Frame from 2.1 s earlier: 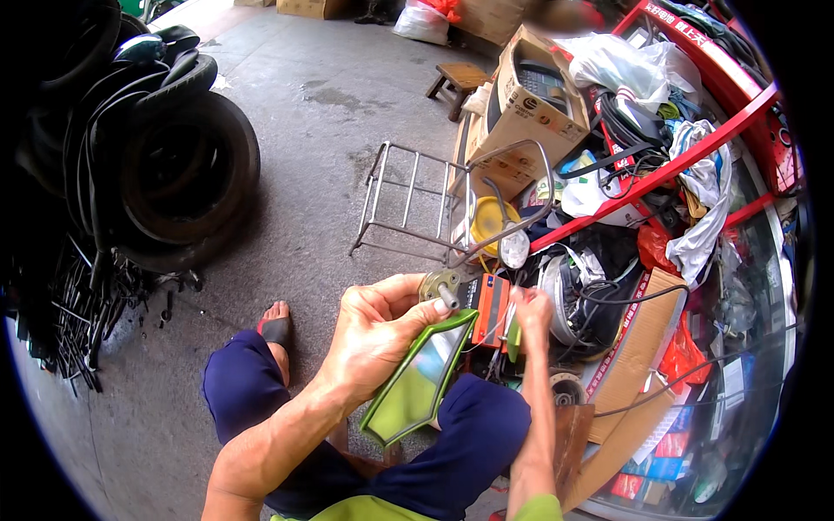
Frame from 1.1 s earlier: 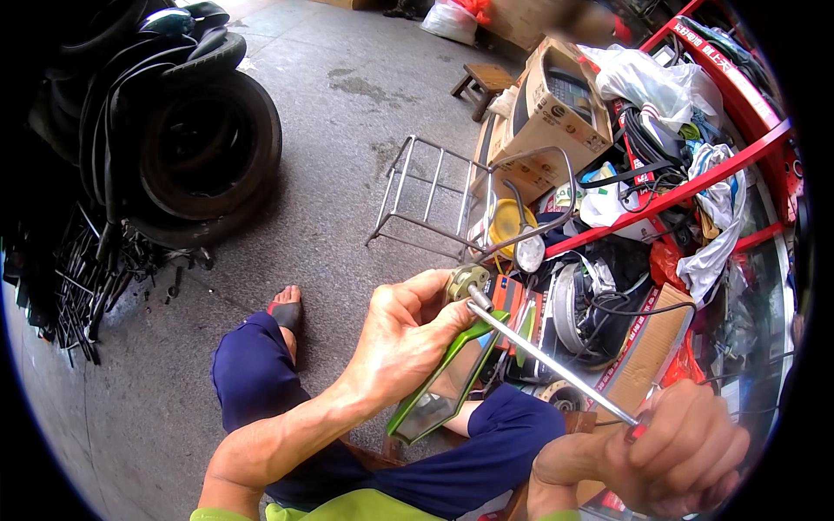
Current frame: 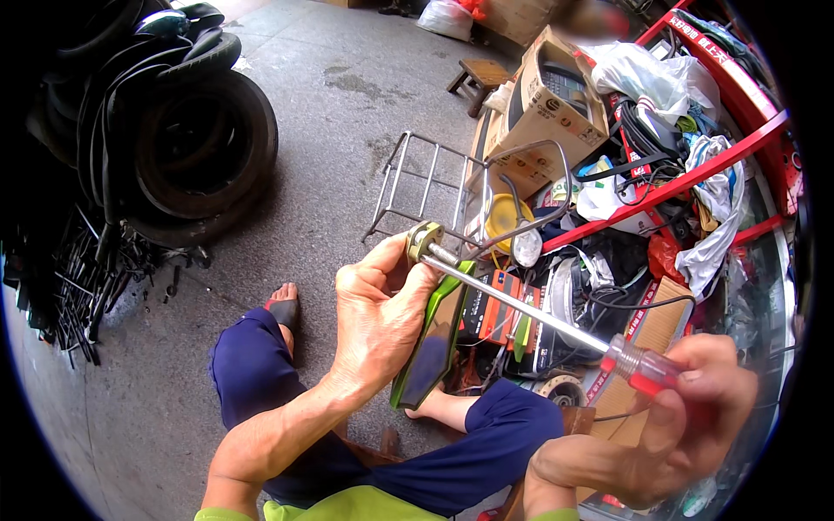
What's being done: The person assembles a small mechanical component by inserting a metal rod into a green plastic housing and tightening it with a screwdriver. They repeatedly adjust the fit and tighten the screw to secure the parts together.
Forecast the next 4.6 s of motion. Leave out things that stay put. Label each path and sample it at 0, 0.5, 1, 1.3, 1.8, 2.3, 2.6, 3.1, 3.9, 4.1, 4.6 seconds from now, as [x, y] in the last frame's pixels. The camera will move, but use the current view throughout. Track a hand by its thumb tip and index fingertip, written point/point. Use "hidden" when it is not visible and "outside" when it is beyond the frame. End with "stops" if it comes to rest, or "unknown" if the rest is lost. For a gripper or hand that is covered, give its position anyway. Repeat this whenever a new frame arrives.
green rear-view mirror with metal arm: [434, 336] [433, 344] [433, 347] [439, 353] [440, 354] [444, 345] [446, 346] [447, 346] [446, 349] [444, 350] [453, 352]
red-handled screwdriver: [573, 335] [577, 345] [572, 331] [584, 337] [584, 332] [587, 323] [592, 323] [593, 324] [598, 321] [597, 322] [606, 320]
round metal mounting plate with stud: [427, 244] [433, 249] [437, 253] [446, 255] [445, 258] [442, 247] [447, 245] [449, 249] [452, 251] stops
left hand: [440, 261]/[440, 242] [447, 266]/[447, 247] [447, 274]/[453, 261] [425, 252]/[449, 263] [428, 256]/[455, 257] [426, 256]/[456, 249] [426, 252]/[455, 246] [431, 255]/[459, 249] [432, 259]/[459, 252] [434, 260]/[459, 251] [448, 268]/[470, 253]
right hand: [622, 408]/[700, 352] [690, 412]/[710, 351] [717, 371]/[724, 316] [706, 374]/[733, 321] [716, 374]/[723, 320] [727, 366]/[720, 323] [713, 370]/[723, 320] [735, 354]/[718, 320] [719, 361]/[722, 319] [721, 367]/[728, 311] [747, 341]/[741, 309]

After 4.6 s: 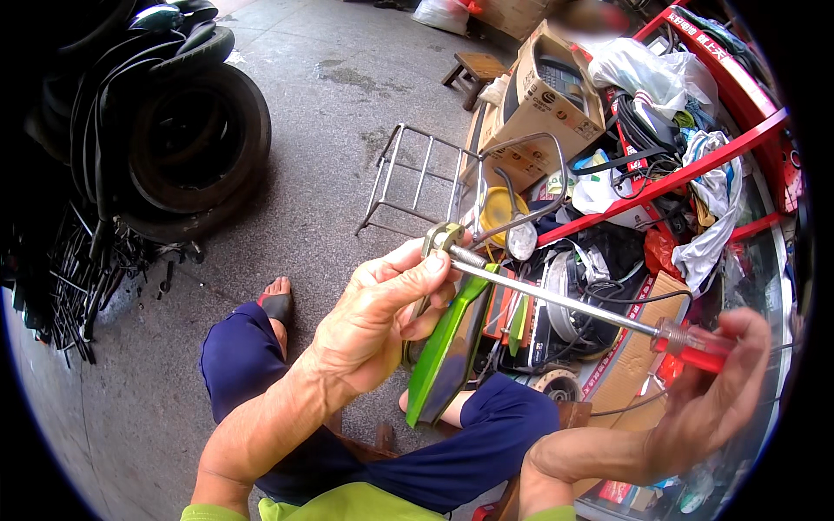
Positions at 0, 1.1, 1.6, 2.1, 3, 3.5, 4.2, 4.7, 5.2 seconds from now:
green rear-view mirror with metal arm: [448, 346] [448, 351] [446, 351] [448, 353] [447, 351] [445, 349] [443, 360] [449, 371] [453, 381]
red-handled screwdriver: [606, 315] [613, 328] [629, 298] [613, 301] [609, 304] [612, 303] [600, 313] [597, 311] [594, 319]
round metal mounting plate with stud: [452, 244] [457, 249] [454, 248] [456, 248] [454, 247] [450, 246] [447, 265] [441, 275] [439, 293]
left hand: [444, 260]/[466, 245] [449, 268]/[471, 243] [445, 263]/[466, 245] [443, 264]/[462, 242] [446, 270]/[460, 231] [449, 269]/[460, 232] [452, 289]/[464, 244] [421, 293]/[467, 266] [418, 271]/[460, 286]
right hand: [749, 340]/[743, 306] [741, 386]/[748, 345] [743, 384]/[748, 347] [734, 384]/[743, 346] [727, 377]/[735, 343] [745, 373]/[749, 335] [739, 342]/[729, 310] [727, 333]/[721, 305] [720, 335]/[729, 307]

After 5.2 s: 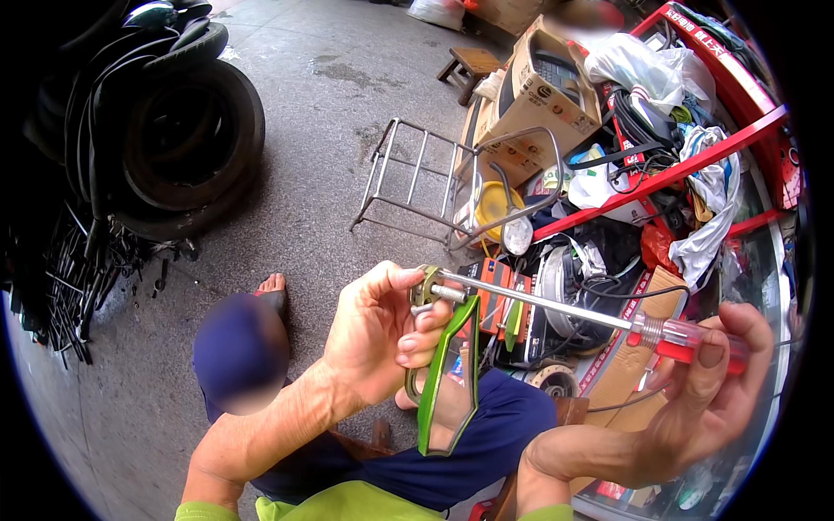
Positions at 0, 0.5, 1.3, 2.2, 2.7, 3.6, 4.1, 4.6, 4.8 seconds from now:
green rear-view mirror with metal arm: [448, 378] [445, 383] [440, 380] [440, 383] [443, 379] [443, 382] [444, 379] [434, 370] [443, 353]
red-handled screwdriver: [593, 315] [592, 315] [594, 311] [593, 310] [593, 318] [595, 313] [597, 313] [490, 431] [550, 450]
round metal mounting plate with stud: [434, 288] [434, 292] [432, 291] [434, 292] [433, 289] [435, 294] [428, 286] [403, 286] [409, 276]
left hand: [412, 266]/[455, 281] [423, 250]/[440, 294] [421, 248]/[445, 285] [424, 248]/[449, 290] [424, 249]/[444, 289] [426, 250]/[443, 294] [421, 246]/[445, 280] [393, 248]/[413, 284] [399, 238]/[411, 273]
right hand: [721, 332]/[730, 304] [726, 324]/[718, 299] [723, 333]/[717, 292] [719, 330]/[715, 294] [718, 349]/[724, 293] [721, 330]/[715, 294] [735, 345]/[735, 299] outside/[581, 451] unknown

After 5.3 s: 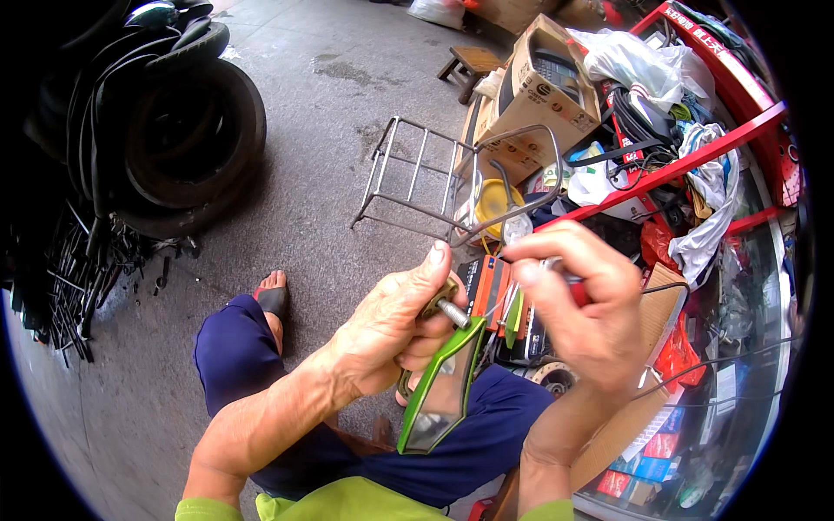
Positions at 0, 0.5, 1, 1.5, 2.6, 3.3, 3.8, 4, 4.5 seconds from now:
green rear-view mirror with metal arm: [440, 387] [432, 395] [432, 398] [432, 390] [431, 369] [410, 338] [425, 377] [423, 405] [424, 418]
red-handled screwdriver: [563, 287] [515, 292] [524, 276] [540, 265] [529, 263] [537, 279] [545, 290] [546, 286] [516, 296]
round metal mounting plate with stud: [443, 300] [446, 316] [457, 304] [470, 287] [470, 290] [462, 261] [465, 276] [468, 281] [439, 308]
left hand: [433, 240]/[459, 305] [437, 246]/[452, 322] [438, 254]/[441, 322] [446, 260]/[439, 302] [445, 261]/[433, 295] [430, 243]/[435, 264] [436, 252]/[450, 301] [392, 224]/[463, 324] [408, 241]/[458, 337]
right hand: [525, 268]/[525, 256] [471, 304]/[465, 285] [473, 288]/[464, 277] [490, 269]/[471, 260] [483, 269]/[466, 270] [470, 289]/[465, 244] [470, 289]/[469, 261] [477, 281]/[469, 267] [445, 304]/[438, 290]

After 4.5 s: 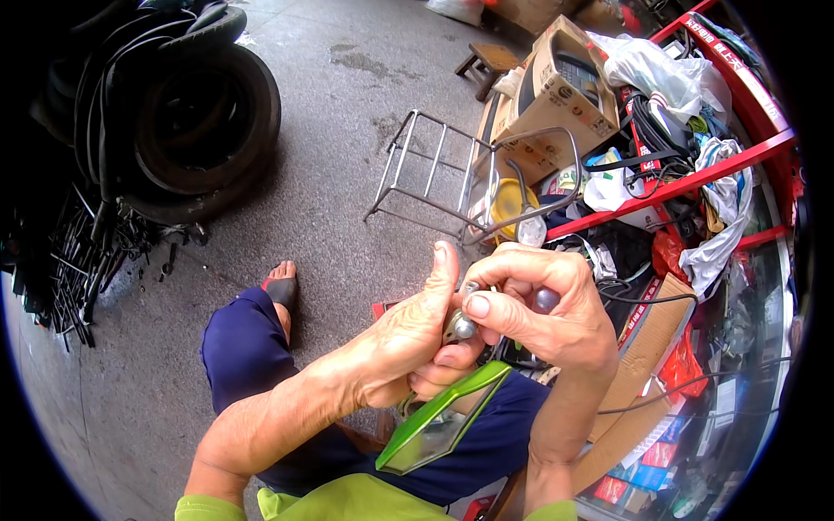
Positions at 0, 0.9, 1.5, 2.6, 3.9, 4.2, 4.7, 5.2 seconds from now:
green rear-view mirror with metal arm: [443, 419] [441, 421] [440, 410] [421, 410] [442, 427] [448, 419] [447, 408] [461, 411]
red-handled screwdriver: [542, 301] [523, 298] [550, 324] [521, 332] [525, 319] [546, 315] [545, 327] [558, 314]
round metal mounting plate with stud: [465, 310] [460, 321] [481, 297] [460, 329] [492, 342] [489, 342] [475, 334] [488, 343]
left hand: [435, 240]/[480, 339] [436, 246]/[478, 334] [423, 226]/[460, 323] [433, 242]/[479, 337] [475, 353]/[485, 372] [476, 367]/[489, 360] [472, 359]/[490, 337] [478, 366]/[497, 350]
right hand: [472, 306]/[464, 292] [461, 306]/[453, 278] [481, 326]/[479, 275] [463, 353]/[459, 298] [486, 381]/[488, 347] [500, 360]/[478, 337] [485, 354]/[462, 317] [504, 357]/[486, 317]

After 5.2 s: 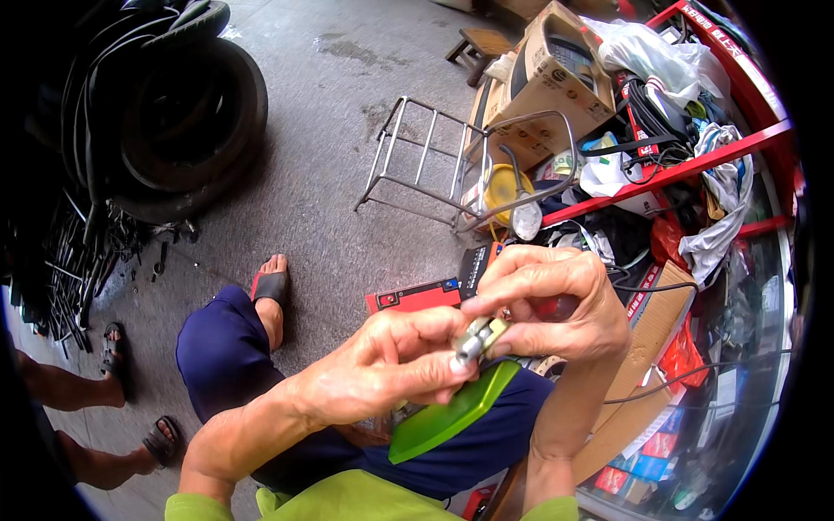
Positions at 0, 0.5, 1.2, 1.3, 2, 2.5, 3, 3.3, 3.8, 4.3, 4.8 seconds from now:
green rear-view mirror with metal arm: [453, 412] [456, 421] [467, 414] [468, 414] [418, 401] [402, 411] [407, 398] [405, 399] [410, 397] [419, 400] [418, 402]
red-handled screwdriver: [555, 307] [556, 323] [559, 305] [556, 308] [522, 272] [538, 294] [542, 298] [534, 302] [537, 301] [532, 306] [538, 319]
round metal mounting plate with stud: [481, 339] [486, 356] [478, 306] [485, 313] [454, 297] [447, 319] [455, 320] [458, 329] [463, 322] [452, 315] [454, 316]
left hand: [470, 364]/[491, 346] [473, 384]/[497, 356] [452, 316]/[492, 327] [460, 316]/[495, 333] [443, 312]/[459, 312] [435, 332]/[460, 338] [443, 314]/[466, 317] [442, 311]/[453, 323] [423, 311]/[448, 315] [458, 346]/[454, 326] [458, 349]/[449, 329]
right hand: [498, 353]/[478, 312] [500, 369]/[484, 325] [497, 324]/[477, 285] [494, 325]/[483, 294] [466, 294]/[461, 290] [472, 320]/[466, 299] [480, 330]/[472, 305] [477, 336]/[467, 305] [481, 335]/[470, 299] [464, 328]/[460, 286] [471, 329]/[469, 290]

